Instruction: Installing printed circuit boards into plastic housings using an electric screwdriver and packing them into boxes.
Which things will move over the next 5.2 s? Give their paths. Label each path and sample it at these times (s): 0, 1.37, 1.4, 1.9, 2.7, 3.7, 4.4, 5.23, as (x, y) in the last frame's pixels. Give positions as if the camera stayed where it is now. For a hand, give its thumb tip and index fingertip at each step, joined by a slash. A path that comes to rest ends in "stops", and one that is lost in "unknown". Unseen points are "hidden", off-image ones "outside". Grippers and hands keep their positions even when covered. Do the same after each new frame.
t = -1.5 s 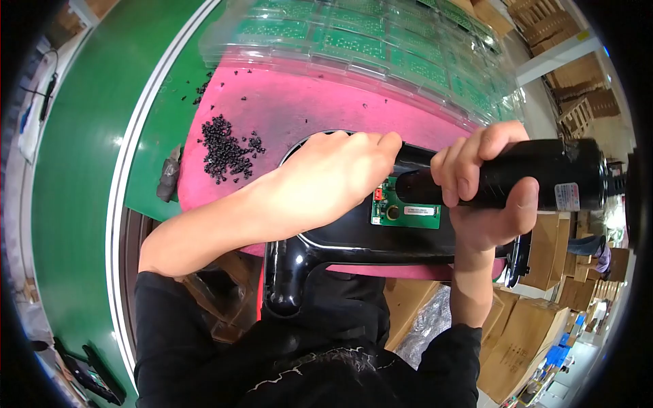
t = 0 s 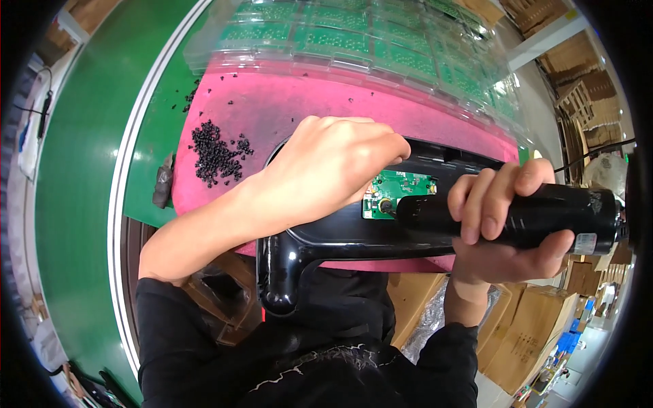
black electric screwdriver: (510, 215) (522, 243) (524, 245) (533, 224) (530, 218) (498, 159) (498, 139) (498, 139)
black plastic housing with circuit board: (386, 212) (386, 212) (386, 212) (386, 212) (386, 212) (400, 230) outside (63, 153)
bubble wrap sheet: (434, 316) (434, 316) (434, 316) (434, 316) (434, 316) (434, 316) (434, 316) (467, 321)
left hand: (381, 159)/(393, 150) (390, 202)/(396, 191) (390, 202)/(395, 191) (354, 322)/(363, 337) (360, 365)/(374, 344) (291, 291)/(285, 281) (77, 269)/(73, 194) (68, 175)/(79, 155)
right hand: (578, 247)/(525, 174) (586, 324)/(579, 224) (586, 327)/(581, 228) (575, 245)/(541, 188) (571, 234)/(534, 183) (549, 153)/(537, 145) (493, 295)/(501, 303) (436, 334)/(450, 340)

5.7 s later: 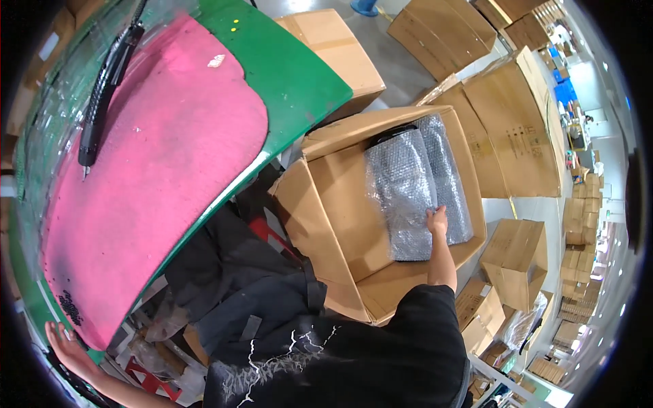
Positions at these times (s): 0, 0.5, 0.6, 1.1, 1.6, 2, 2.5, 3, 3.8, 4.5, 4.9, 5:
bubble wrap sheet: (416, 192) (414, 185) (414, 186) (414, 188) (380, 259) (345, 260) (452, 390) (414, 383) hidden hidden hidden hidden
black plastic housing: hidden hidden hidden hidden hidden (357, 223) (357, 223) (357, 223) (357, 223) (377, 224) (329, 228) (214, 242)
left hand: (51, 335)/(47, 320) (56, 328)/(57, 320) (63, 323)/(65, 317) (105, 310)/(111, 307) (301, 276)/(317, 237) (313, 266)/(322, 253) (321, 275)/(327, 269) (306, 276)/(310, 267) (299, 241)/(302, 236) (321, 276)/(329, 251) (280, 324)/(261, 257) (196, 310)/(166, 250)
right hand: (429, 214)/(442, 206) (393, 229)/(411, 218) (415, 227)/(440, 217) (426, 219)/(430, 222) (306, 325)/(301, 323) (344, 317)/(392, 299) outside (387, 354)/(387, 354) (287, 190)/(295, 184) (387, 238)/(389, 235) (456, 226)/(483, 130) (324, 255)/(348, 87)

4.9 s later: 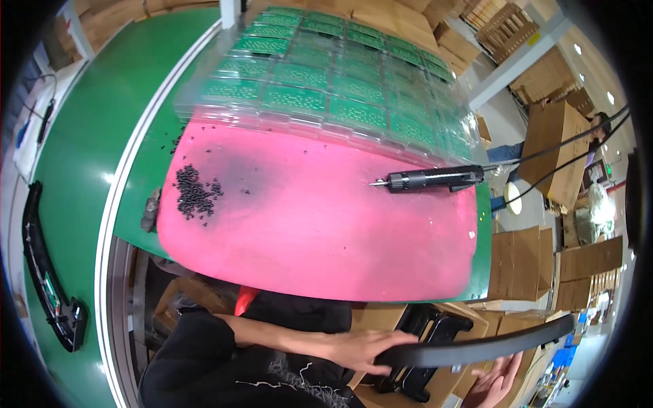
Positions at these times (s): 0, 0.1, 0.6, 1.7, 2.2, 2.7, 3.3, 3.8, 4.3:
black plastic housing: (464, 349) (457, 331) (362, 252) (339, 247) stops
green circuit board: hidden hidden (320, 21) (292, 21) (352, 223) (340, 288) (345, 255) (340, 239) (338, 240)
left hand: (380, 375)/(413, 338) (372, 341)/(398, 302) (297, 217)/(296, 184) (328, 157)/(311, 110) (321, 247)/(343, 246) (306, 291)/(331, 266) (298, 261)/(325, 225) (298, 256)/(316, 220) (296, 255)/(312, 219)
right hand: (496, 369)/(515, 349) (475, 356)/(517, 326) (393, 306)/(393, 254) (305, 66)/(313, 30) (377, 264)/(418, 195) (389, 281)/(382, 273) (386, 258)/(381, 242) (372, 265)/(377, 223) (370, 265)/(376, 225)

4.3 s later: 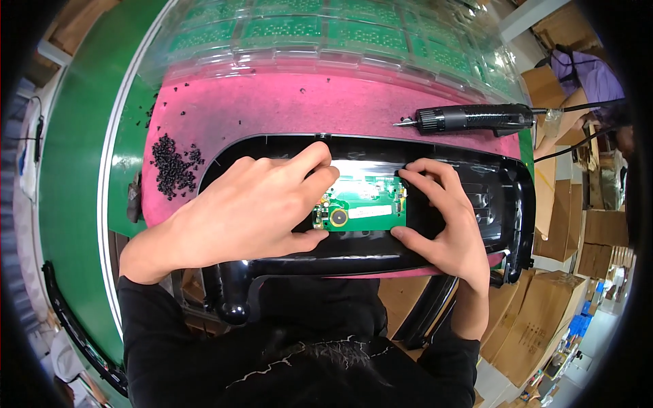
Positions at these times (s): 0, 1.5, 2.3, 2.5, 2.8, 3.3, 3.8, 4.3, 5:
black electric screwdriver: (472, 118) (472, 118) (515, 126) (501, 156) (533, 245) (502, 260) (479, 238) (503, 190) (509, 175)
bunch of small black screws: hidden hidden (239, 82) (340, 172) (367, 196) (354, 207) (339, 202) (389, 194) (389, 189)
left hand: (307, 227)/(322, 177) (211, 146)/(207, 129) (245, 101)/(255, 84) (316, 164)/(324, 153) (328, 165)/(343, 146) (343, 192)/(364, 172) (340, 200)/(361, 164) (315, 229)/(329, 171) (314, 226)/(329, 177)
right hand: (404, 231)/(409, 178) (525, 118)/(532, 99) (584, 120)/(553, 74) (591, 150)/(552, 79) unknown

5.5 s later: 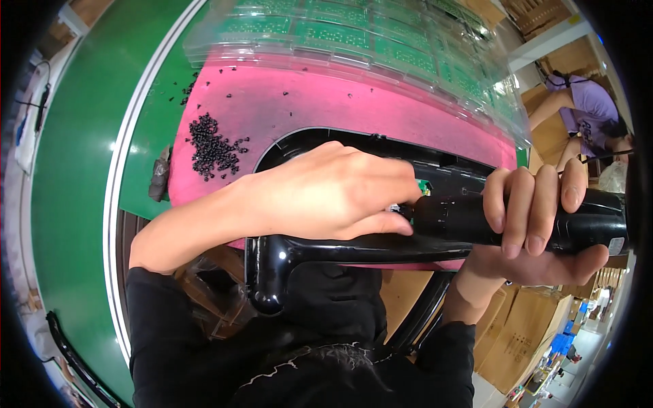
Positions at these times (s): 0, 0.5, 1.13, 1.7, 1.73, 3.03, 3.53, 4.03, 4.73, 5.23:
black electric screwdriver: (522, 219) (535, 234) (521, 224) (492, 173) (491, 172) (522, 233) (525, 221) (520, 221) (510, 228) (485, 220)
bunch of small black screws: (404, 210) (423, 208) (404, 195) (369, 182) (367, 181) (409, 210) (433, 209) (417, 211) (388, 214) hidden
left hand: (388, 229)/(401, 187) (389, 160)/(392, 160) (383, 198)/(384, 185) (371, 136)/(379, 126) (371, 134)/(381, 124) (384, 183)/(387, 174) (378, 186)/(373, 176) (377, 203)/(368, 191) (384, 189)/(389, 180) (383, 160)/(396, 148)
right hand: (602, 257)/(576, 194) (603, 290)/(593, 226) (593, 306)/(584, 215) (553, 182)/(481, 131) (551, 177)/(477, 130) (596, 280)/(568, 204) (567, 234)/(526, 189) (565, 257)/(524, 191) (579, 280)/(539, 198) (511, 309)/(459, 197)

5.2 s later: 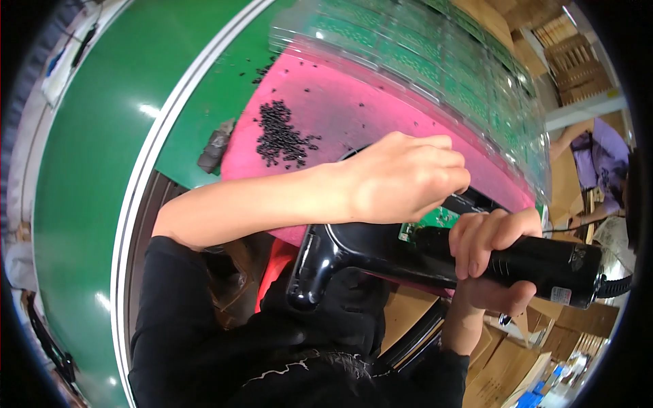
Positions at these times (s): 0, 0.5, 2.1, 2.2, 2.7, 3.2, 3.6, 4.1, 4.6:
black electric screwdriver: (510, 260) (503, 222) (531, 194) stops
black plastic housing: (418, 233) (418, 233) (83, 129) (75, 141) (39, 187) stops
black plastic housing: (413, 337) (413, 337) (413, 337) (424, 345) (462, 360) (521, 376) (489, 271) (467, 246) (467, 246)
left hand: (437, 192)/(451, 185) (399, 181)/(399, 169) (55, 125)/(59, 112) (39, 121)/(47, 100) unknown
right hand: (532, 321)/(504, 237) (557, 214)/(532, 178) (394, 324)/(389, 318) (390, 325)/(383, 318) (444, 358)/(439, 353) (523, 367)/(517, 370) (491, 325)/(499, 325) (422, 44)/(425, 23) (406, 8)/outside

